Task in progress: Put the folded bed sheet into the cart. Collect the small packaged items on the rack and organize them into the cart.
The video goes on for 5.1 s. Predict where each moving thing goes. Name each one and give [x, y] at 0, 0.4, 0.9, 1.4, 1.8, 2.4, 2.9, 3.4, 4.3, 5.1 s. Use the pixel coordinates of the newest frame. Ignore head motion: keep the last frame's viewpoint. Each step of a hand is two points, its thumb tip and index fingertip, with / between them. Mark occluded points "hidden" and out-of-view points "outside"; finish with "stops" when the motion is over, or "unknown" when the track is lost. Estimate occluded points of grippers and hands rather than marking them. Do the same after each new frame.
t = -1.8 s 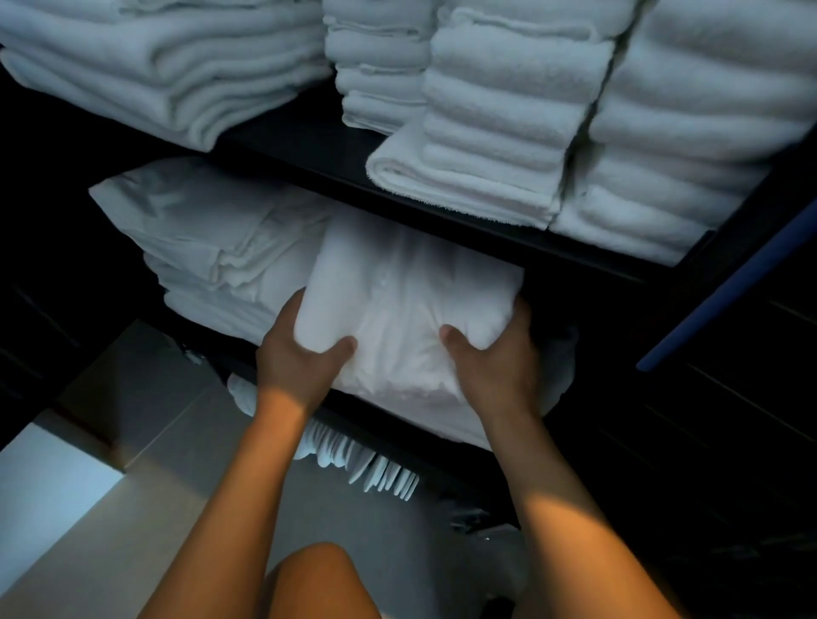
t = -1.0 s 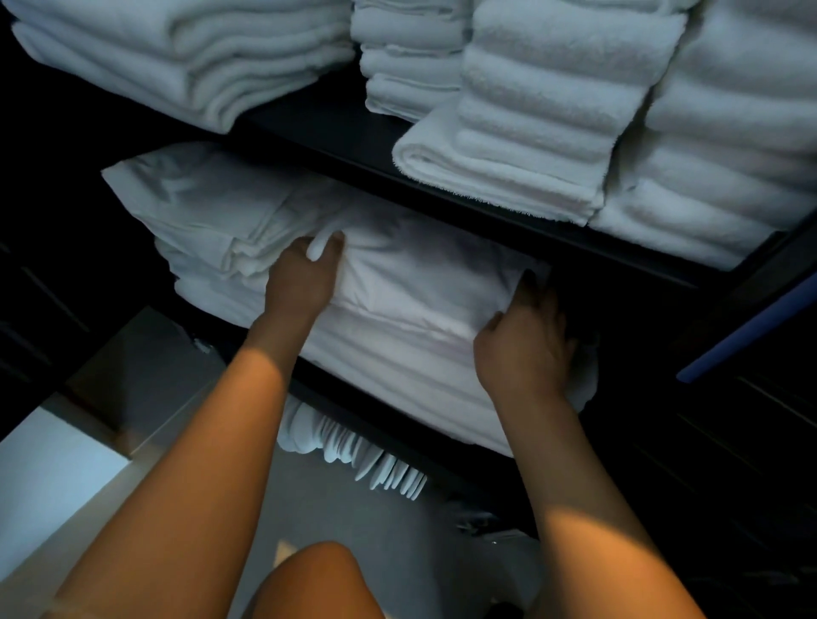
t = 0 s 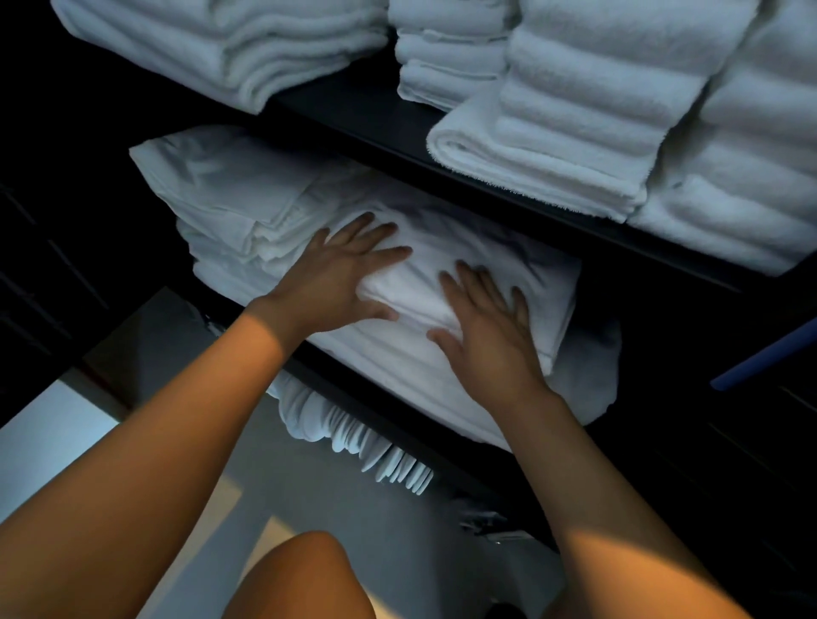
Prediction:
folded white bed sheet: [453, 271] [454, 258] [431, 264] [431, 264] [431, 264] [431, 264] hidden hidden hidden hidden
left hand: [396, 311]/[406, 243] [395, 281]/[409, 243] [330, 320]/[325, 248] [127, 393]/[87, 346] [125, 409]/[84, 369] unknown
right hand: [434, 325]/[446, 269] [457, 300]/[442, 263] [374, 322]/[376, 269] [178, 380]/[185, 320] [178, 380]/[199, 316] unknown

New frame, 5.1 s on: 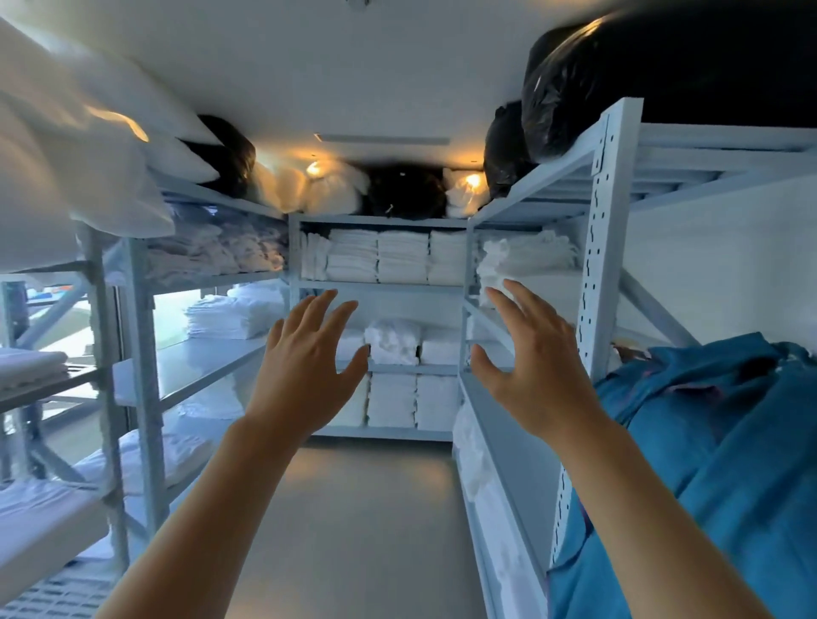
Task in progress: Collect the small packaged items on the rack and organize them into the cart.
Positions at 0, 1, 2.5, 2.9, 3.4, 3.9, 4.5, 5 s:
left hand: [365, 347]/[350, 302] [397, 304]/[386, 281] [358, 291]/[355, 278] [380, 292]/[377, 282] [417, 284]/[416, 276] [455, 282]/[456, 274] [502, 284]/[509, 276] [517, 287]/[528, 280]
right hand: [476, 344]/[490, 292] [444, 304]/[451, 279] [384, 289]/[390, 276] [404, 292]/[409, 279] [439, 285]/[444, 275] [472, 284]/[479, 274] [512, 287]/[523, 276] [522, 292]/[534, 281]

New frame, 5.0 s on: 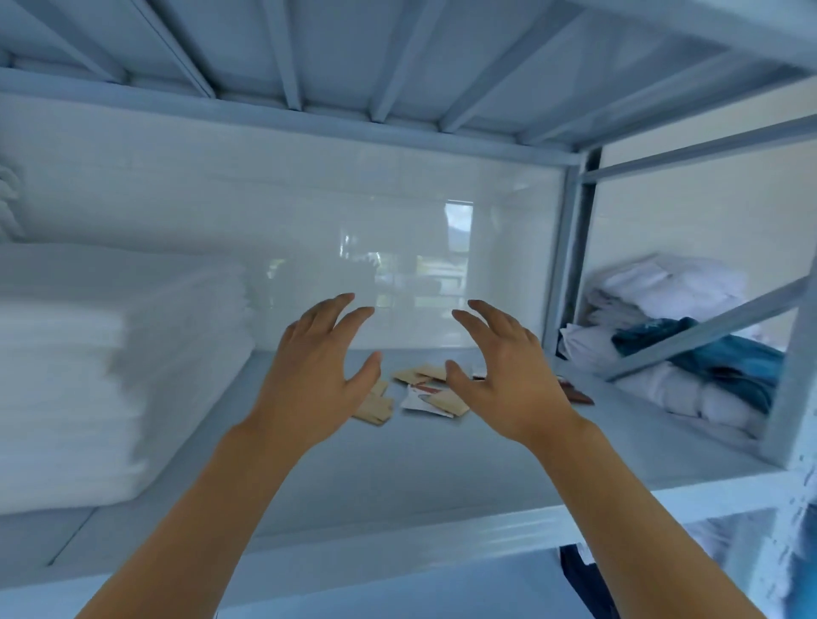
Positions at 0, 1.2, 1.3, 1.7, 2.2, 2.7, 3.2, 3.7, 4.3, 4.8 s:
bunch of long kraft paper packets: [373, 406] [373, 406] [373, 406] [349, 386] [366, 391] [369, 389] [375, 385] [376, 382] [378, 370] [375, 365]
left hand: [375, 349]/[367, 311] [324, 354]/[308, 334] [323, 363]/[303, 344] [322, 410]/[297, 395] [365, 407]/[343, 385] [333, 425]/[345, 389] [341, 412]/[346, 394] [355, 409]/[335, 402] [331, 391]/[332, 389] [329, 393]/[331, 390]
right hand: [447, 361]/[456, 314] [373, 373]/[363, 344] [360, 386]/[350, 355] [367, 407]/[363, 401] [379, 399]/[364, 412] [376, 410]/[363, 379] [399, 391]/[374, 380] [394, 396]/[367, 376] [404, 381]/[412, 365] [407, 396]/[396, 361]

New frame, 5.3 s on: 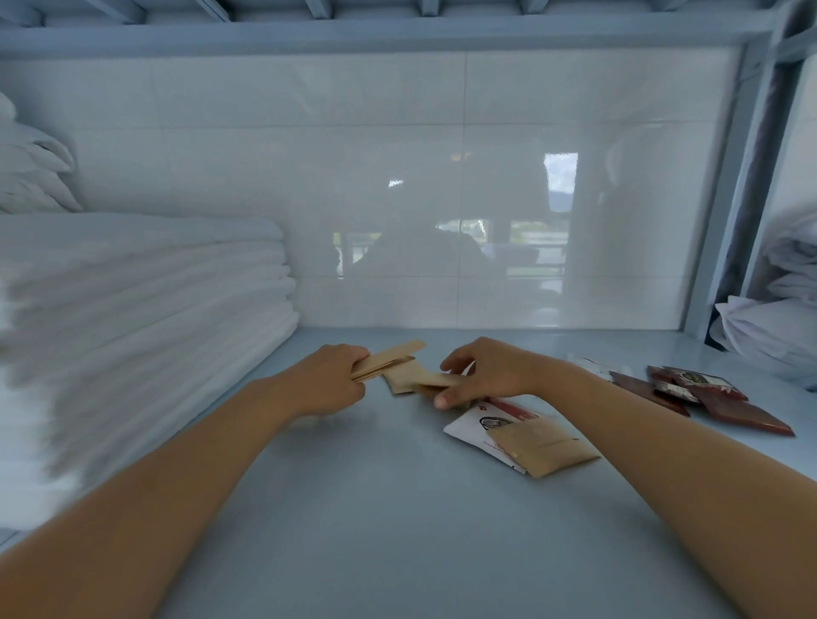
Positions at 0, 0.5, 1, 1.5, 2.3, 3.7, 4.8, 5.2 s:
bunch of long kraft paper packets: [377, 362] [378, 361] [421, 386] [417, 395] [324, 338] [440, 386] [606, 371] [609, 385]
small kraft paper packets: [440, 383] [434, 394] [442, 404] [443, 424] [318, 352] [464, 414] hidden hidden
square kraft paper packet: [543, 445] [543, 445] [543, 445] [529, 461] [404, 378] hidden hidden hidden
white and red sachet: [483, 426] [483, 426] [483, 426] [483, 426] [483, 426] [536, 440] [552, 459] [552, 459]
left hand: [355, 385]/[358, 384] [370, 382]/[362, 384] [452, 434]/[412, 386] [409, 440]/[396, 409] [333, 386]/[305, 359] [424, 437]/[417, 399] [590, 425]/[575, 388] [587, 434]/[571, 393]
right hand: [436, 401]/[440, 367] [454, 421]/[435, 363] [513, 418]/[483, 363] [579, 492]/[526, 422] [430, 382]/[392, 355] [553, 478]/[508, 405] [714, 427]/[683, 364] [710, 417]/[685, 382]

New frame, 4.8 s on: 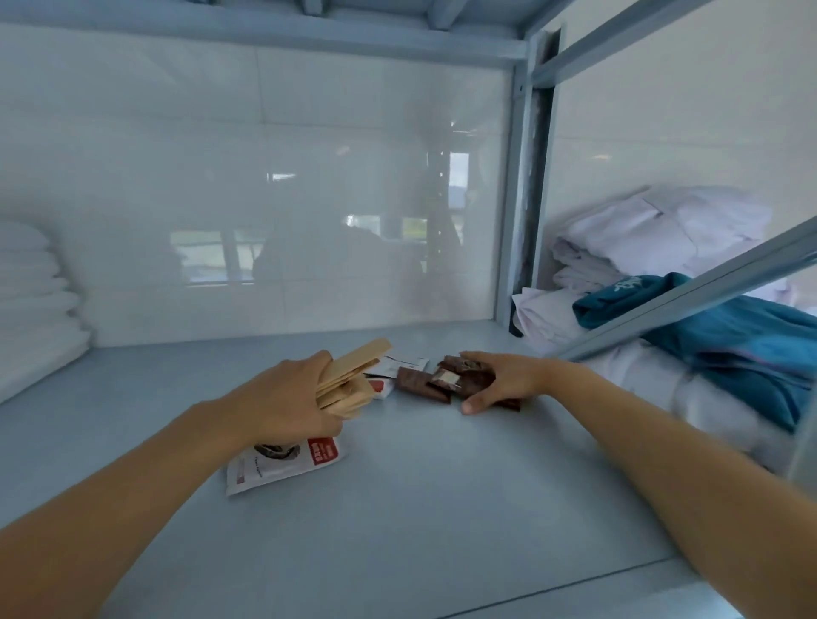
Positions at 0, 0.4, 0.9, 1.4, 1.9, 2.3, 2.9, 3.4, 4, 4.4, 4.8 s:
bunch of long kraft paper packets: [345, 375] [345, 388] [347, 392] [350, 398] [356, 402] [353, 403] [322, 373] [305, 402] [316, 405] [292, 391] [289, 390]
white and red sachet: [281, 462] [281, 462] [281, 462] [281, 462] [281, 462] [281, 462] [281, 462] [274, 466] [268, 468] [238, 450] [239, 451]
bunch of dark brown sachets: [460, 380] [463, 386] [469, 385] [451, 380] [449, 379] [441, 383] [430, 369] [413, 387] [427, 345] [380, 333] [388, 354]
white printed sachet: [402, 366] [402, 366] [402, 366] [402, 366] [402, 366] [402, 366] [402, 366] [402, 366] [402, 366] [394, 367] [422, 371]
left hand: [339, 428]/[333, 392] [333, 437]/[329, 398] [330, 443]/[330, 400] [336, 452]/[331, 409] [337, 453]/[336, 411] [339, 454]/[340, 413] [310, 427]/[307, 386] [300, 454]/[292, 416] [305, 460]/[301, 417] [285, 437]/[270, 405] [283, 435]/[270, 403]
right hand: [463, 411]/[463, 354] [466, 401]/[458, 371] [509, 408]/[491, 373] [460, 405]/[461, 367] [482, 371]/[452, 358] [455, 398]/[435, 374] [430, 378]/[408, 358] [400, 408]/[391, 387] [424, 364]/[413, 348] [359, 347]/[388, 335] [382, 365]/[390, 357]

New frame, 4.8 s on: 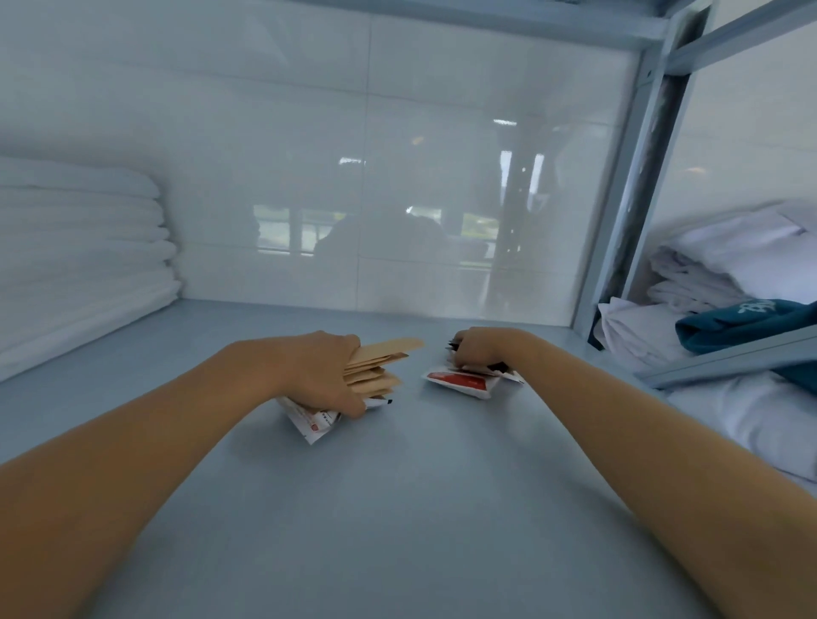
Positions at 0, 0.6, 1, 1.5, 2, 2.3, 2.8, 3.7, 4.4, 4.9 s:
bunch of long kraft paper packets: [370, 365] [373, 362] [375, 364] [392, 371] [535, 491] [725, 597] hidden hidden outside outside
white and red sachet: [322, 417] [333, 419] [336, 422] [345, 431] outside hidden hidden hidden hidden hidden
bunch of dark brown sachets: [456, 347] [468, 341] [465, 377] [471, 384] [655, 532] outside hidden hidden hidden outside
white and red sachet: [462, 382] [462, 382] [517, 414] [498, 408] hidden hidden hidden hidden hidden hidden
white printed sachet: [492, 370] [498, 378] [465, 392] hidden hidden hidden hidden hidden hidden hidden
left hand: [361, 410]/[349, 375] [364, 408]/[354, 375] [363, 411]/[355, 376] [379, 417]/[376, 380] [505, 562]/[501, 488] outside/[701, 546] unknown
right hand: [456, 357]/[462, 350] [474, 371]/[447, 346] [461, 406]/[441, 374] [473, 405]/[461, 379] [661, 579]/[637, 515] outside unknown

